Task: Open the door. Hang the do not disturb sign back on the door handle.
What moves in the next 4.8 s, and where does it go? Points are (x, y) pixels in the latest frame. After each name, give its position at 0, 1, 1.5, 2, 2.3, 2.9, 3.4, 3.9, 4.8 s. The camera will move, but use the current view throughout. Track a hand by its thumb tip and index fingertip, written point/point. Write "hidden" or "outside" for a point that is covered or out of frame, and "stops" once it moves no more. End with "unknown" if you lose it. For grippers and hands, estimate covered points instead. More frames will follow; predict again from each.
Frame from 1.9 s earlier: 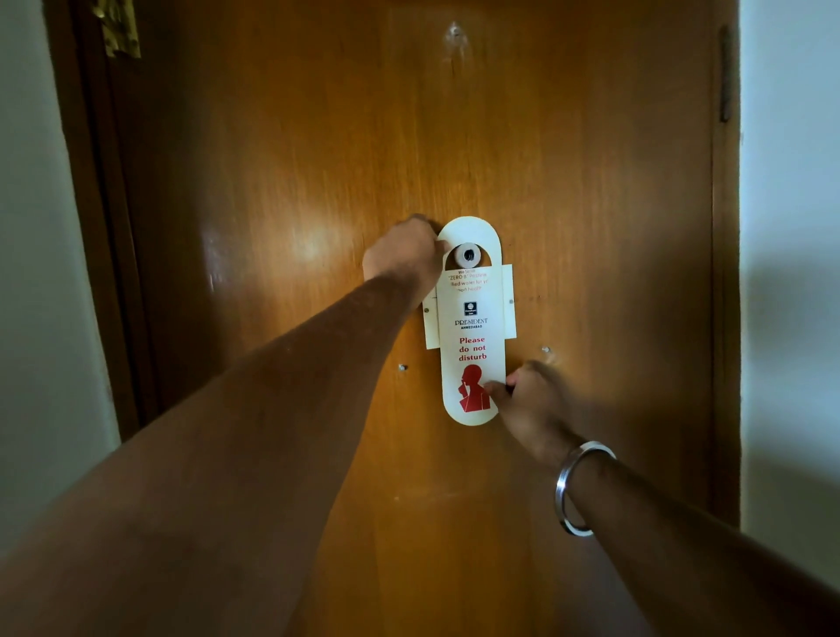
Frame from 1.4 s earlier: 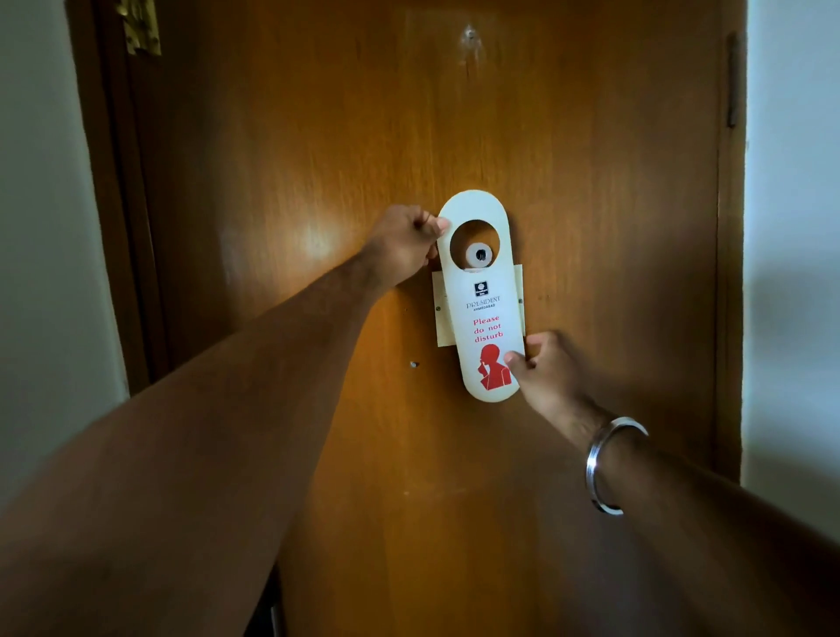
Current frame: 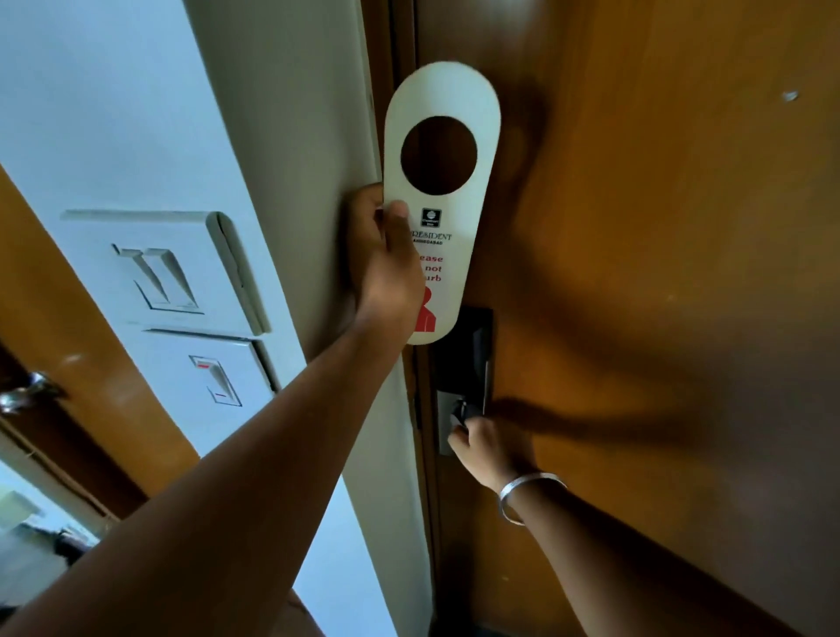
white do not disturb sign: (432, 217) (401, 341) (238, 547) (325, 632) outside outside outside outside hidden
brown wooden door: (682, 289) (768, 347) (820, 444) outside hidden hidden hidden hidden hidden
left hand: (391, 204)/(394, 200) (336, 302)/(356, 279) (291, 612)/(257, 447) outside/(359, 557) outside outside outside unknown
right hand: (453, 430)/(466, 449) (457, 538)/(484, 568) outside unknown

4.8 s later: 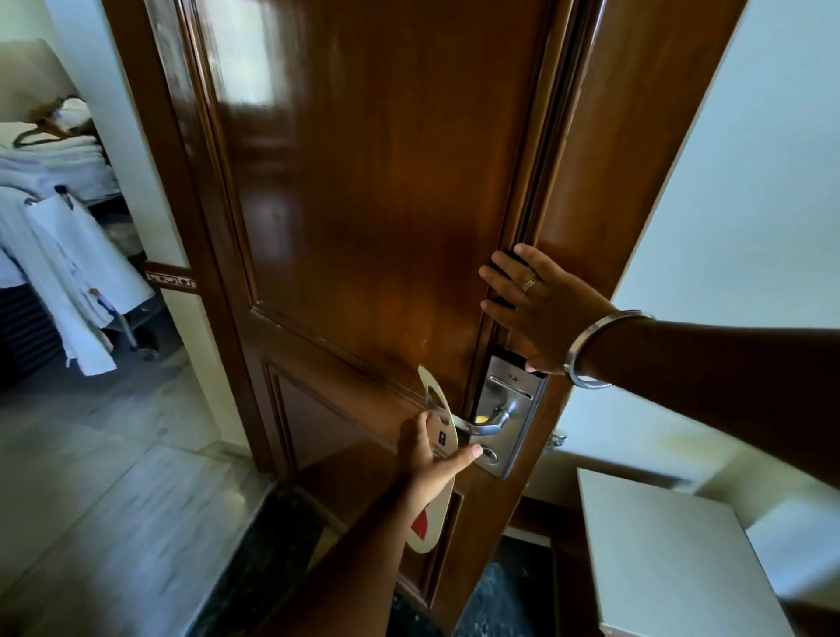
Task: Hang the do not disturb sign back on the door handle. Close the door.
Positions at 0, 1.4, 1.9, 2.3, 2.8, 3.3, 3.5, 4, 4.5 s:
white do not disturb sign: (441, 447) (489, 448) (486, 454) (486, 454) (486, 454) (486, 454) (486, 454) hidden hidden
brown wooden door: (387, 282) (387, 282) (387, 282) (387, 282) (375, 282) (329, 290) (300, 300) (138, 287) (37, 267)
left hand: (482, 451)/(447, 413) (537, 467)/(461, 431) (489, 430)/(430, 359) (483, 430)/(471, 367) (459, 476)/(446, 391) (354, 566)/(342, 450) (278, 610)/(212, 495) (230, 581)/outside unknown
right hand: (518, 361)/(480, 293) (520, 355)/(486, 292) (527, 344)/(497, 288) (531, 335)/(499, 279) (518, 369)/(474, 304) (404, 477)/(323, 439) (394, 504)/(307, 531) (178, 444)/(98, 225) outside

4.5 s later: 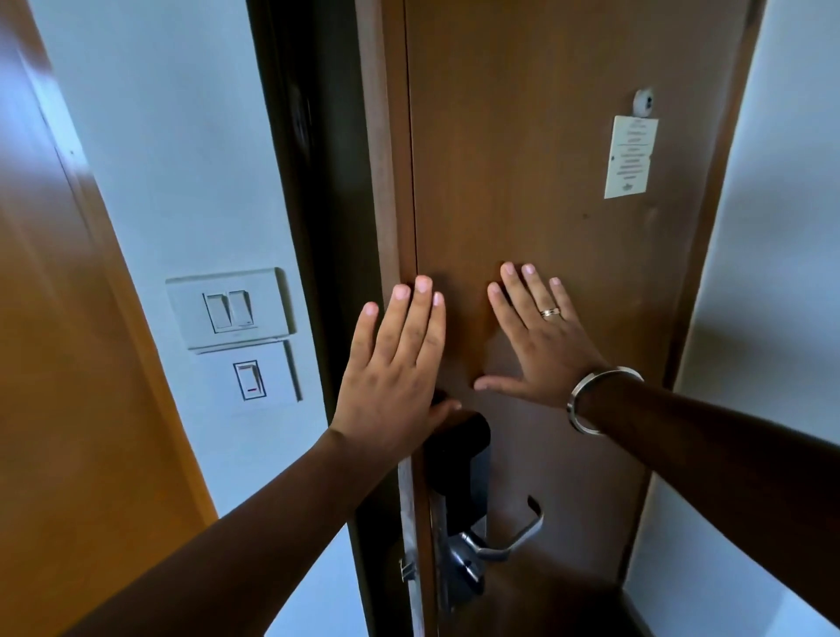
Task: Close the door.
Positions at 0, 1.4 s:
brown wooden door: (558, 328) (516, 303)
left hand: (458, 393)/(431, 293) (394, 322)/(376, 257)
right hand: (475, 378)/(494, 284) (410, 308)/(418, 253)

